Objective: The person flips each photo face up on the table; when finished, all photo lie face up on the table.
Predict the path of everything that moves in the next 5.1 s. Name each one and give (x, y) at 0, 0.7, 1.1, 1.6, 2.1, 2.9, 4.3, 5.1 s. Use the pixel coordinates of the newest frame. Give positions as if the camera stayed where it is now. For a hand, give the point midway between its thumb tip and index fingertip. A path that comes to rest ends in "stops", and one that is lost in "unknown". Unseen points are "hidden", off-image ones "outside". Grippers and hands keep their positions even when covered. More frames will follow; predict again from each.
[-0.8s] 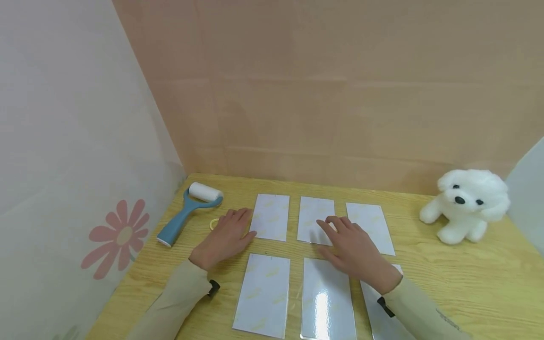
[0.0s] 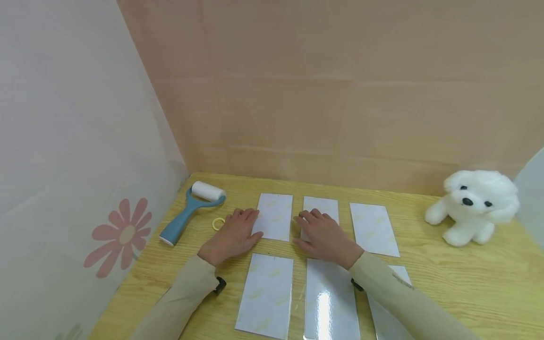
photo of food in a bowl: (274, 216) (274, 216) (274, 215) (273, 214) (276, 210) (288, 210) (288, 201) (284, 206)
left hand: (263, 225) (265, 226) (267, 225) (262, 211) (264, 197) (287, 205) (277, 200) (267, 202)
right hand: (299, 232) (292, 232) (292, 233) (292, 232) (291, 230) (293, 210) (307, 198) (310, 211)

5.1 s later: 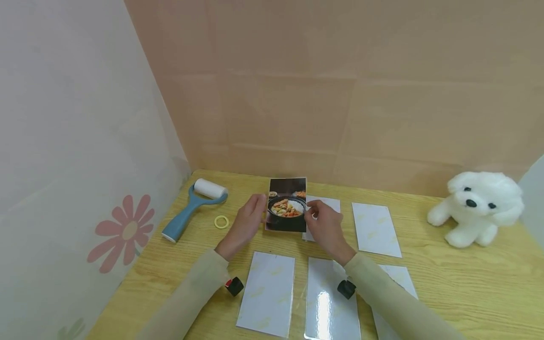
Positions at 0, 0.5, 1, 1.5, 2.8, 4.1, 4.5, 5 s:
photo of food in a bowl: (286, 205) (282, 208) (278, 211) stops
left hand: (269, 200) (268, 201) (268, 201) (269, 201) (268, 203) (292, 208) (302, 213) (309, 226)
right hand: (312, 210) (303, 214) (296, 222) (294, 223) (294, 227) (323, 218) (338, 224) (348, 232)

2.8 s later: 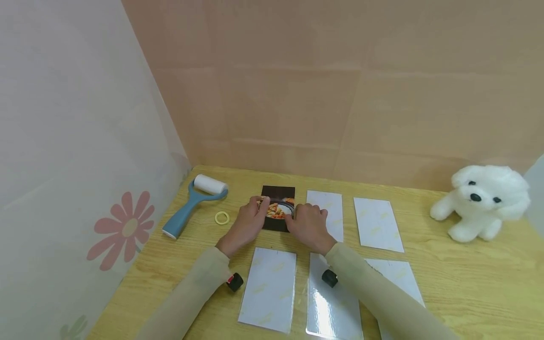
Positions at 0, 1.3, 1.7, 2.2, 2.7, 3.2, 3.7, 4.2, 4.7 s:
left hand: (269, 199) (293, 204) (304, 209) (310, 222) (314, 225) (315, 222) (316, 221) (314, 221) (313, 209)
right hand: (296, 223) (325, 214) (340, 220) (350, 228) (353, 231) (348, 232) stops

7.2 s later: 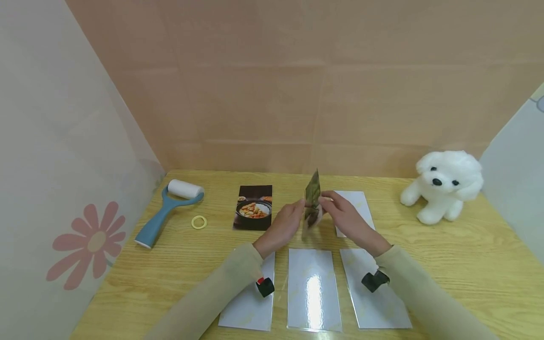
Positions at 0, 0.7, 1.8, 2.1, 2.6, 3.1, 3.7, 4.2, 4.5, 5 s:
bonsai tree photo: (313, 200) (312, 200) (306, 199) (304, 203) (304, 207) stops
left hand: (312, 204) (304, 199) (299, 206) (300, 213) (298, 218) (299, 221) stops
right hand: (325, 196) (330, 189) (328, 204) (323, 210) (321, 217) (321, 222) stops

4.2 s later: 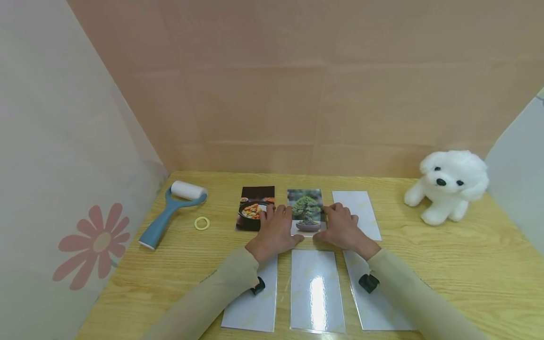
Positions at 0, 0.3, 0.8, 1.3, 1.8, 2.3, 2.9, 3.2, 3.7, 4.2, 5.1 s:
left hand: (301, 226) (301, 225) (301, 224) (304, 221) (310, 220) (321, 225) (337, 233) (341, 238) (344, 236) (348, 234) (350, 234)
right hand: (324, 224) (323, 224) (322, 224) (329, 213) (339, 213) (353, 217) (370, 224) (375, 226) stops

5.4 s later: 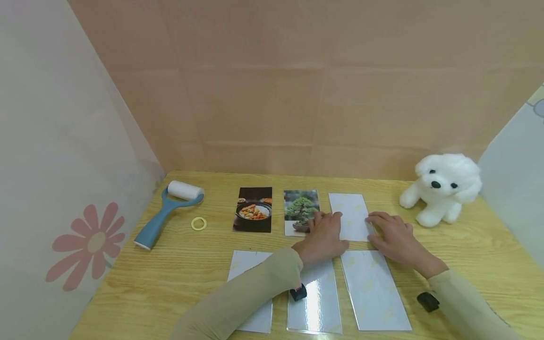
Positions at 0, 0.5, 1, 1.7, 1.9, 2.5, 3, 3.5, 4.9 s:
pink flower photo: (352, 217) (352, 215) (354, 210) (355, 206) (356, 206) (353, 202) (353, 201) (351, 204) (348, 212)
left hand: (350, 230) (351, 221) (353, 212) (352, 208) (354, 212) (355, 216) (349, 214) (339, 207) (344, 214)
right hand: (374, 230) (369, 229) (365, 218) (362, 211) (363, 209) (371, 199) (380, 197) (380, 200) (373, 214)

